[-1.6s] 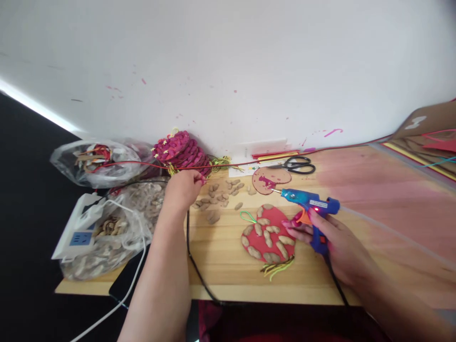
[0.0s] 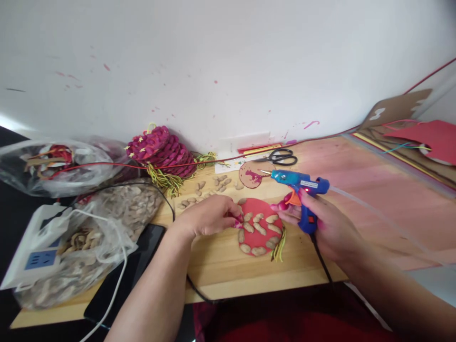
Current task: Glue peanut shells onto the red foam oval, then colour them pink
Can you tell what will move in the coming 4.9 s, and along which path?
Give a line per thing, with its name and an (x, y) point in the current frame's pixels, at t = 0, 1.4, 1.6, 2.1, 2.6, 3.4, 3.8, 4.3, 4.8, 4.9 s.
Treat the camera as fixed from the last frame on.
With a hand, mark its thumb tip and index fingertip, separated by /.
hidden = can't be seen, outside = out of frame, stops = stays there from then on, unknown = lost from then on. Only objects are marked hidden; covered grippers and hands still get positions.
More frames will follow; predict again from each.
blue hot glue gun: (302, 183) (314, 195) (314, 194) (312, 193) (313, 194) (311, 188) (293, 186) (295, 191) stops
peanut shell half: hidden hidden hidden (225, 208) (224, 199) (247, 185) (243, 180) (246, 183) stops
left hand: (239, 223)/(245, 229) (215, 213)/(219, 213) (215, 209)/(217, 211) (223, 211)/(223, 210) (223, 203)/(223, 203) (248, 187)/(242, 187) (242, 182)/(239, 184) (245, 184)/(241, 186) stops
right hand: (297, 191)/(289, 192) (309, 201)/(303, 206) (310, 200)/(302, 205) (308, 200)/(302, 205) (308, 202)/(302, 206) (307, 198)/(294, 208) (289, 196)/(287, 220) (288, 202)/(291, 221) (286, 206)/(287, 218) (286, 206)/(287, 217)

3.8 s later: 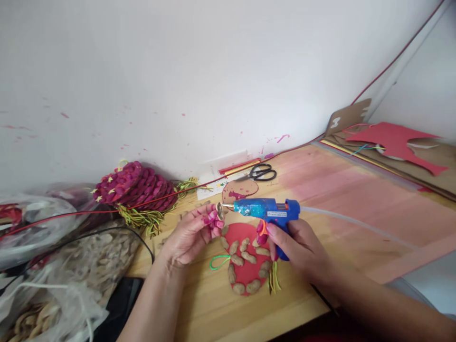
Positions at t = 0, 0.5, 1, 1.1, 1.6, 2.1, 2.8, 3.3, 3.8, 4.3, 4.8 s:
blue hot glue gun: (269, 211) (272, 215) (272, 217) (272, 217) (272, 217) (272, 217) (272, 215) (272, 214) (272, 214) (271, 215) (270, 223)
right hand: (266, 224)/(269, 249) (267, 230)/(274, 249) (267, 233)/(271, 246) (266, 233)/(270, 244) (267, 233)/(272, 245) (268, 231)/(275, 247) (269, 228)/(270, 241) (268, 229)/(273, 246) (268, 229)/(275, 246) (268, 230)/(276, 248) (266, 238)/(273, 253)

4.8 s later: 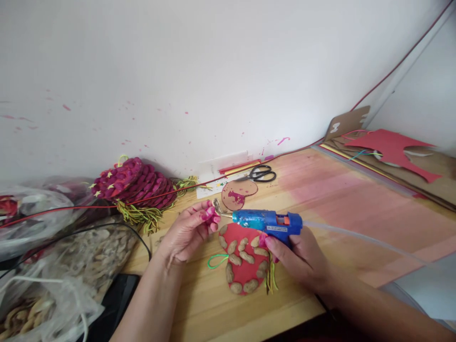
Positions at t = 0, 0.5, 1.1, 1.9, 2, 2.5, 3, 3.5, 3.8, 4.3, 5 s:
blue hot glue gun: (270, 222) (270, 223) (270, 223) (271, 222) (271, 222) (273, 211) stops
peanut shell half: (217, 206) (218, 206) (217, 205) (217, 206) (218, 206) (222, 209) (235, 225) stops
left hand: (216, 211)/(214, 209) (216, 211)/(214, 209) (215, 211)/(214, 210) (216, 211)/(215, 210) (216, 211)/(215, 210) (222, 214)/(219, 211) (230, 228)/(233, 227) (232, 228)/(234, 228) (233, 228)/(236, 228) (231, 225)/(234, 226) (231, 223)/(233, 229)
right hand: (266, 237)/(272, 252) (265, 239)/(275, 255) (266, 239)/(276, 254) (267, 236)/(275, 252) (267, 236)/(275, 252) (269, 225)/(275, 243) (272, 217)/(269, 227) stops

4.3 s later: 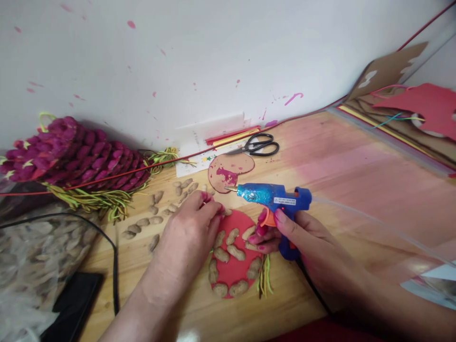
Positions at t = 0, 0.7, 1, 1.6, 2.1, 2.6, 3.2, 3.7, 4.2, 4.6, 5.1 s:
left hand: (218, 213)/(221, 213) (217, 211)/(221, 217) (216, 211)/(220, 222) (215, 212)/(222, 220) (197, 220)/(218, 212) (212, 224)/(225, 221) (218, 222)/(221, 222) stops
right hand: (272, 209)/(262, 221) (272, 209)/(263, 222) (271, 209)/(262, 221) (268, 209)/(264, 221) (269, 208)/(265, 219) (268, 208)/(264, 218) (266, 208)/(266, 220) (264, 210)/(267, 218) stops

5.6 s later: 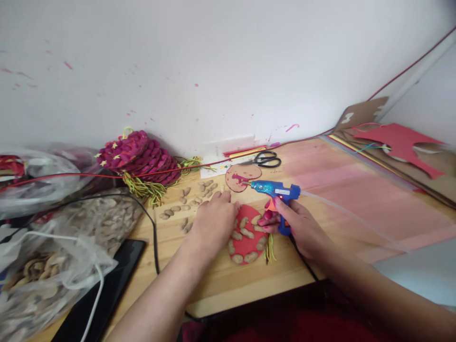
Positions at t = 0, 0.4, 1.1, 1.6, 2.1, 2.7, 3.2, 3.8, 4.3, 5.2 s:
blue hot glue gun: (276, 191) (277, 191) (278, 193) (277, 193) (277, 192) (276, 193) (277, 193) (287, 191) (285, 178) (276, 197)
peanut shell half: hidden hidden hidden hidden hidden hidden hidden (204, 223) (233, 195) (228, 193)
left hand: (238, 206)/(233, 212) (238, 205)/(233, 213) (175, 230)/(179, 233) (182, 226)/(184, 234) (183, 223)/(187, 218) (195, 222)/(198, 226) (196, 222)/(198, 227) (205, 224)/(205, 221) (235, 200)/(230, 197) (228, 195)/(226, 194)
right hand: (269, 199)/(269, 206) (269, 200)/(270, 206) (270, 200)/(270, 207) (270, 200)/(270, 207) (271, 200)/(269, 208) (272, 201)/(269, 209) (272, 201)/(269, 209) (281, 199)/(276, 206) (280, 187)/(274, 196) (274, 208)/(279, 228)

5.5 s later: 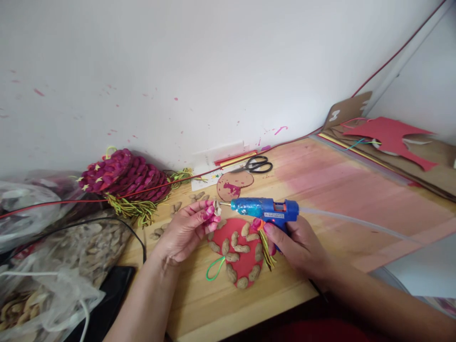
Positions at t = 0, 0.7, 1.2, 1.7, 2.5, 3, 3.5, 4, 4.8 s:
blue hot glue gun: (268, 210) (268, 213) (268, 214) (268, 213) (267, 212) (268, 216) stops
right hand: (264, 225)/(271, 244) (264, 227)/(271, 242) (264, 228)/(272, 244) (264, 227)/(272, 243) (264, 227)/(272, 243) (264, 231)/(270, 245) stops

